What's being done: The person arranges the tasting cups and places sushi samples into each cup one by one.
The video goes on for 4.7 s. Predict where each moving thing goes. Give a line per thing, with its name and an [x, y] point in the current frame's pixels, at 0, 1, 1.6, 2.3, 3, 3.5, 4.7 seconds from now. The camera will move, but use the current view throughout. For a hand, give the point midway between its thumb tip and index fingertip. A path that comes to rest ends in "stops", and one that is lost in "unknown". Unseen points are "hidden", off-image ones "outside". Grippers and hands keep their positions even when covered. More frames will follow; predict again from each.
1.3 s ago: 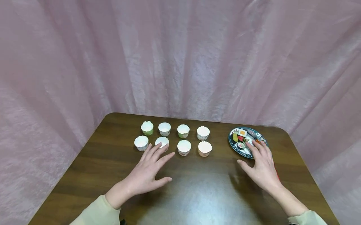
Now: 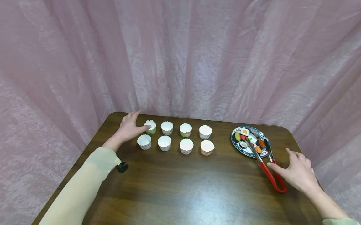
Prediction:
metal tongs with red handles: [267, 164] [269, 164] [268, 165] [273, 166] [293, 159] [293, 165] [283, 163]
left hand: [144, 117] [149, 127] stops
right hand: [276, 154] [268, 166] [266, 168] [270, 167] [290, 161] [293, 170] [287, 171]

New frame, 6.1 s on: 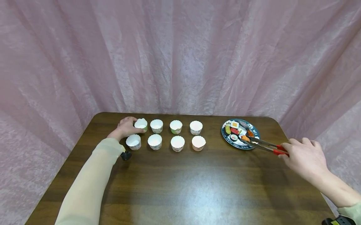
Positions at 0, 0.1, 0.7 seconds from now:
metal tongs with red handles: [274, 149] [274, 148] [262, 135]
orange salmon nigiri sushi: [245, 139] [245, 139] [233, 130]
right hand: [278, 153] [278, 152] [265, 137]

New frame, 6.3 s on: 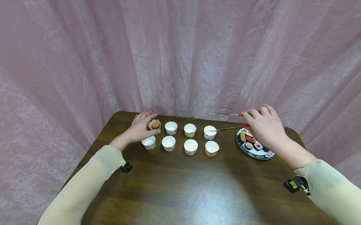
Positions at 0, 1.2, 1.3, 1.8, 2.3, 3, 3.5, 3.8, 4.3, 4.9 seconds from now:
metal tongs with red handles: [240, 121] [283, 141] [285, 141] [289, 144] [292, 148] [297, 156] [297, 158] [298, 159] [301, 157] [295, 157]
left hand: [157, 122] [167, 127] [168, 127] stops
right hand: [244, 120] [288, 142] [290, 143] [293, 146] [295, 151] [300, 160] [300, 162] [300, 162] [304, 161] [297, 161]

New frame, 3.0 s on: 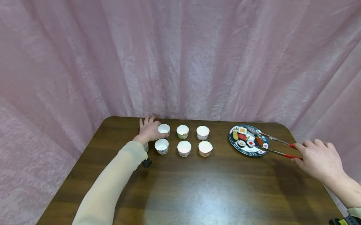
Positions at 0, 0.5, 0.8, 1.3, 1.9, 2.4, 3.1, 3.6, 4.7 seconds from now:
metal tongs with red handles: [288, 151] [288, 153] [288, 153] [292, 152] [286, 152] [284, 151] [286, 151] [290, 148] [256, 131]
orange roe sushi wrapped in seaweed: [259, 142] [259, 142] [259, 142] [260, 140] [259, 139] [258, 138] [259, 140] [261, 137] [227, 127]
right hand: [291, 154] [291, 157] [291, 156] [295, 155] [288, 155] [286, 156] [289, 156] [295, 152] [259, 133]

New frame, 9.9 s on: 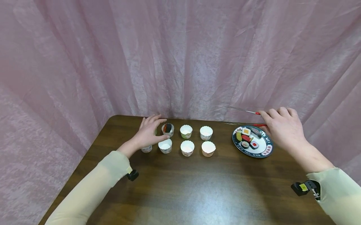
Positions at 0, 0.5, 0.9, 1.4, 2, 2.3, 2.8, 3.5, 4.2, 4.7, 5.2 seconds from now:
metal tongs with red handles: [254, 119] [267, 128] [276, 139] [286, 148] [288, 151] [291, 152] [290, 152] [284, 154] stops
left hand: [166, 127] [168, 133] [170, 135] [176, 132] [180, 129] [182, 128] [183, 129] [184, 130] stops
right hand: [257, 120] [272, 128] [280, 139] [291, 151] [292, 154] [295, 157] [291, 155] [287, 157] stops

